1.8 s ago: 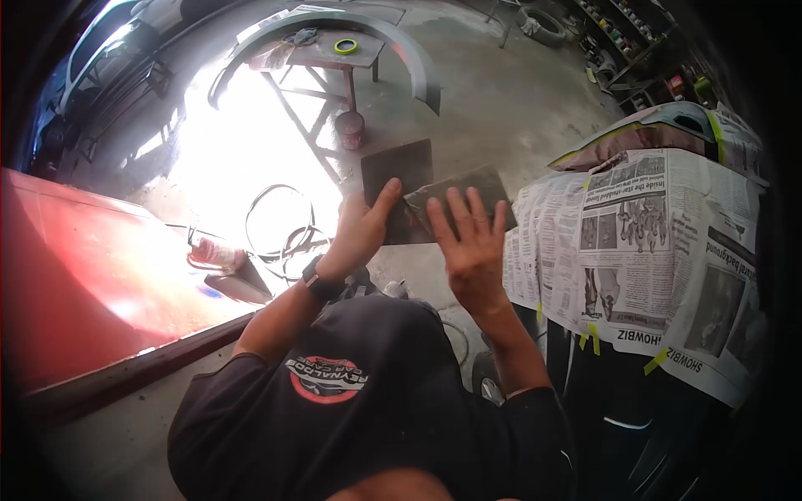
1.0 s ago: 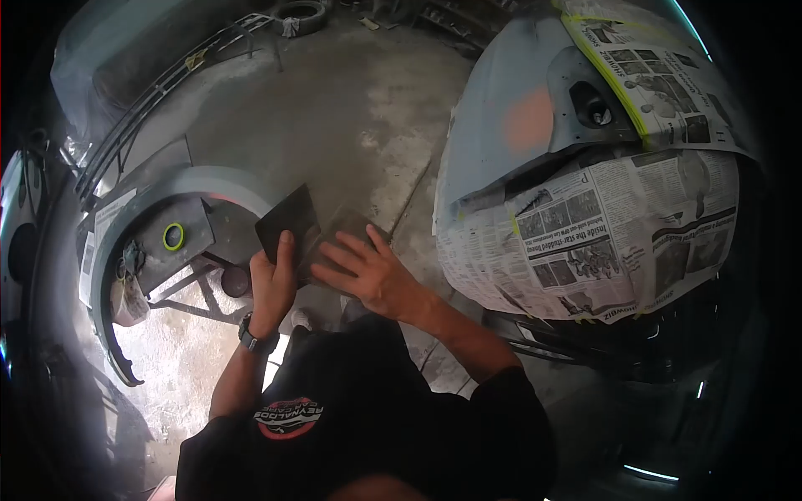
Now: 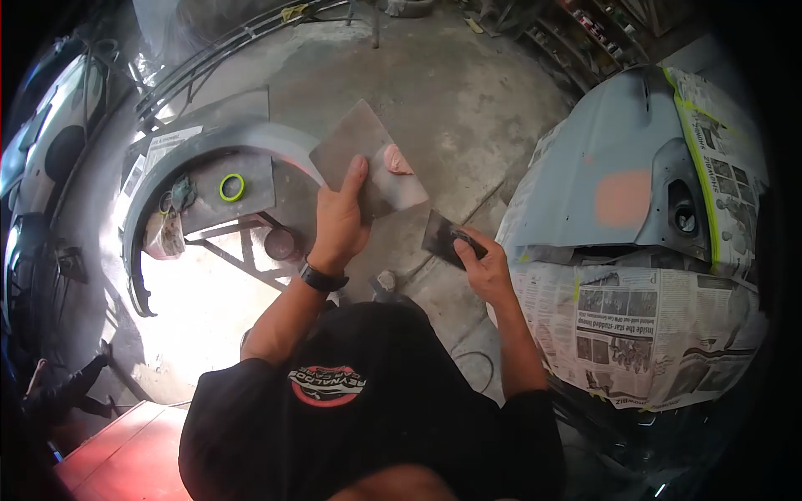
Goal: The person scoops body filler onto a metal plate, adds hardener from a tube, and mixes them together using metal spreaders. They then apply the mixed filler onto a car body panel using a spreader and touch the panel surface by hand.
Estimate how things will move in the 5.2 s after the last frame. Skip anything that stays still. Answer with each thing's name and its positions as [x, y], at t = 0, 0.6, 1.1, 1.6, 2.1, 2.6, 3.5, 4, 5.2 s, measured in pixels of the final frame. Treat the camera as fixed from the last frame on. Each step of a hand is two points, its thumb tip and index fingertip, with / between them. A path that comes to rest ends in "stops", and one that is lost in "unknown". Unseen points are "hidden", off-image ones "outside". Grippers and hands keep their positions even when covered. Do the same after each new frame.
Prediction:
square metal mixing plate: [368, 163] [374, 207] [367, 221] [327, 180] [337, 198] [340, 202] [358, 183] [365, 189] [460, 71]
dark metal spreader: [451, 240] [439, 238] [441, 226] [415, 252] [431, 224] [428, 226] [462, 214] [457, 207] [528, 62]
left hand: [360, 160]/[369, 153] [372, 208]/[383, 206] [361, 220]/[377, 235] [309, 172]/[338, 200] [320, 183]/[344, 209] [344, 191]/[362, 203] [344, 172]/[364, 192] [353, 176]/[370, 207] [452, 64]/[463, 78]
right hand: [453, 248]/[450, 227] [441, 255]/[447, 234] [447, 244]/[433, 213] [419, 273]/[399, 245] [445, 242]/[414, 207] [421, 248]/[402, 216] [461, 237]/[453, 196] [442, 227]/[431, 191] [549, 68]/[540, 64]

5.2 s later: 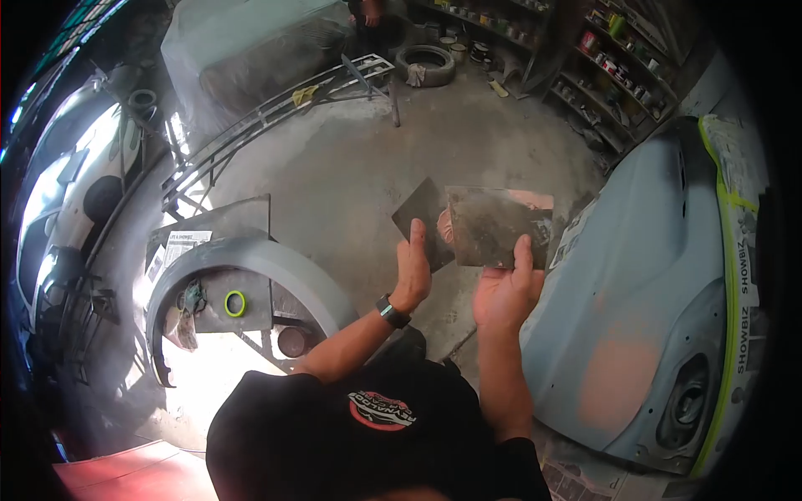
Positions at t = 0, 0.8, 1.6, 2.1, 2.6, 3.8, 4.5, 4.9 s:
square metal mixing plate: [426, 225] [432, 136] [531, 88] [536, 77] [535, 58] [537, 71] stops
dark metal spreader: [500, 228] [563, 136] [568, 93] [542, 94] [549, 70] [563, 119] [554, 76] [527, 97]
left hand: [412, 223]/[433, 231] [445, 161]/[442, 147] [531, 82]/[541, 90] [536, 71]/[524, 85] [536, 50]/[542, 60] [537, 67]/[543, 75] [538, 74]/[538, 84] [539, 71]/[537, 82]
right hand: [529, 239]/[521, 225] [575, 137]/[576, 137] [572, 100]/[570, 90] [534, 105]/[530, 87] [542, 81]/[544, 62] [573, 113]/[577, 125] [548, 78]/[554, 72] [520, 104]/[517, 90]

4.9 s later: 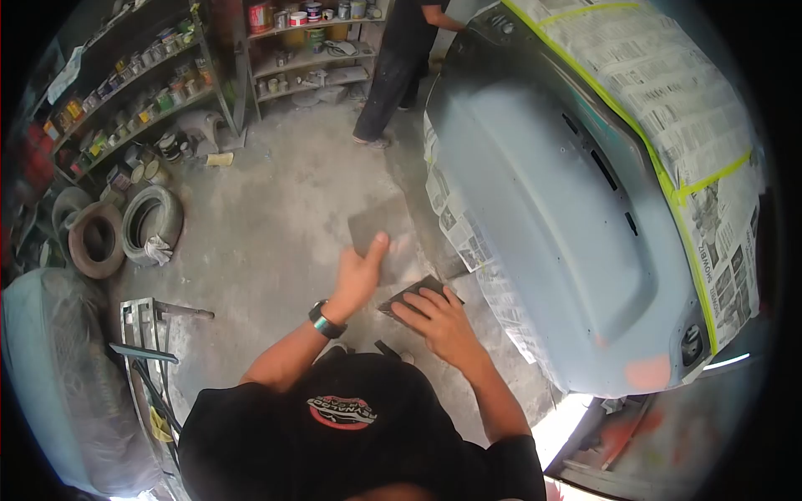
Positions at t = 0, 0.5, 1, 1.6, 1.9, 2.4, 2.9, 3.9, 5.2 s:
square metal mixing plate: [385, 239] [393, 230] [384, 228] [393, 242] [388, 237] [399, 231] [400, 238] [404, 246] [505, 319]
dark metal spreader: [420, 302] [452, 255] [445, 259] [445, 262] [464, 275] [448, 301] [468, 281] [455, 271] [518, 361]
left hand: [384, 235]/[390, 248] [391, 225]/[404, 220] [382, 221]/[395, 240] [391, 234]/[397, 256] [376, 218]/[395, 233] [383, 222]/[395, 248] [394, 232]/[411, 232] [401, 237]/[412, 256] [504, 313]/[498, 333]
right hand: [427, 323]/[399, 307] [457, 282]/[436, 250] [445, 285]/[426, 253] [459, 290]/[435, 255] [473, 297]/[450, 265] [452, 322]/[429, 301] [473, 299]/[455, 270] [462, 297]/[445, 263] [505, 384]/[519, 351]

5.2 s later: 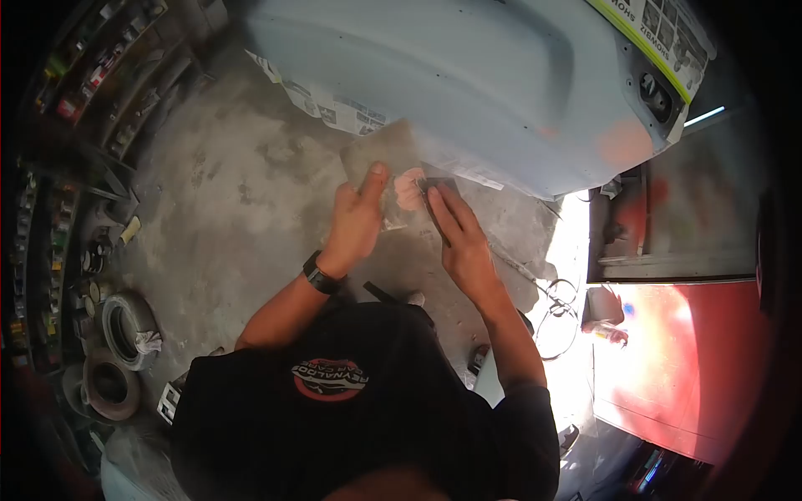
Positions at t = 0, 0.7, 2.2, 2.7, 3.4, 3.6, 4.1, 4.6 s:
square metal mixing plate: [386, 173] [570, 228] [611, 275] [607, 273] [610, 227] [614, 244] [623, 225] [616, 229]
dark metal spreader: [441, 207] [567, 297] [619, 324] [622, 305] [605, 295] [632, 292] [623, 270] [624, 262]
left hand: [378, 167]/[392, 192] [572, 235]/[556, 229] [614, 272]/[611, 274] [603, 262]/[608, 275] [617, 226]/[611, 232] [620, 236]/[618, 238] [629, 227]/[623, 236] [620, 222]/[618, 229]
right hand: [447, 238]/[429, 195] [561, 315]/[558, 296] [626, 329]/[621, 324] [618, 312]/[629, 301] [597, 307]/[607, 288] [621, 297]/[643, 285] [610, 286]/[623, 258] [618, 282]/[634, 256]

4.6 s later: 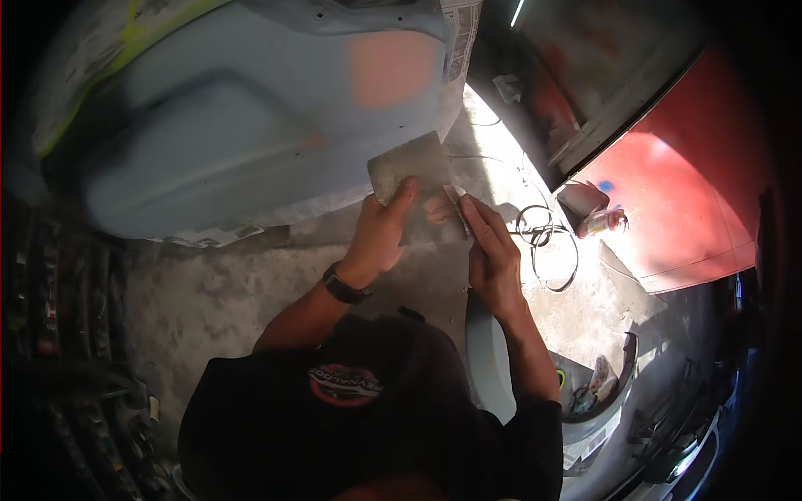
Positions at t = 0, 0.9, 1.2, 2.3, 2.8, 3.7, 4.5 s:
square metal mixing plate: [416, 189] [433, 206] [438, 189] [337, 182] [297, 174] [338, 142] [271, 161]
dark metal spreader: [462, 215] [471, 252] [518, 242] [407, 257] [384, 210] [404, 179] [424, 96]
left hand: [411, 177]/[425, 183] [438, 203]/[433, 215] [427, 181]/[434, 175] [325, 179]/[342, 178] [285, 172]/[308, 159] [333, 157]/[334, 157] [252, 162]/[267, 153]
right hand: [480, 241]/[463, 202] [463, 282]/[443, 255] [503, 257]/[509, 220] [410, 281]/[384, 255] [392, 239]/[362, 198] [409, 211]/[384, 180] [425, 111]/[410, 78]

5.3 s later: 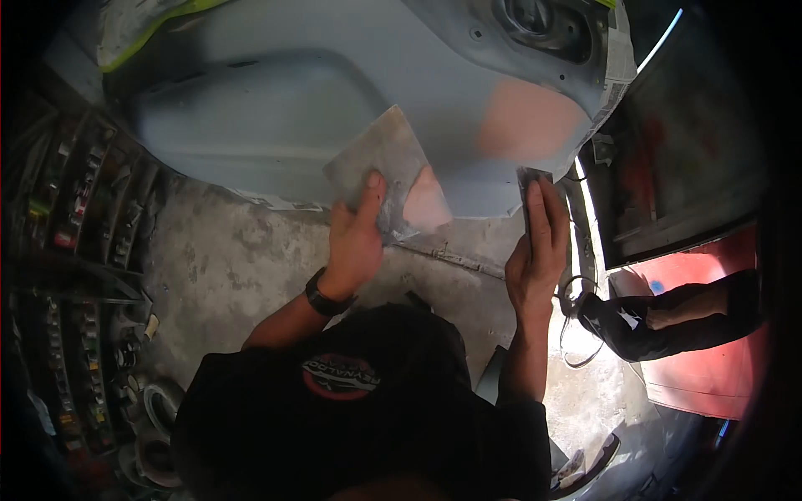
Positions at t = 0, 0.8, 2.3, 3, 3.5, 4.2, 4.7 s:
square metal mixing plate: [388, 175] [386, 204] [387, 193] [385, 195] [418, 223] [410, 174] [414, 176]
dark metal spreader: [535, 205] [552, 148] [557, 151] [557, 159] [539, 192] [510, 237] [499, 235]
left hand: [369, 173]/[392, 179] [362, 205]/[376, 192] [362, 191]/[378, 179] [365, 195]/[380, 185] [411, 196]/[432, 196] [400, 169]/[414, 191] [407, 185]/[421, 193]
right hand: [530, 225]/[529, 182] [533, 162]/[528, 119] [538, 162]/[537, 122] [546, 177]/[543, 130] [537, 221]/[521, 181] [502, 269]/[494, 219] [500, 264]/[481, 214]

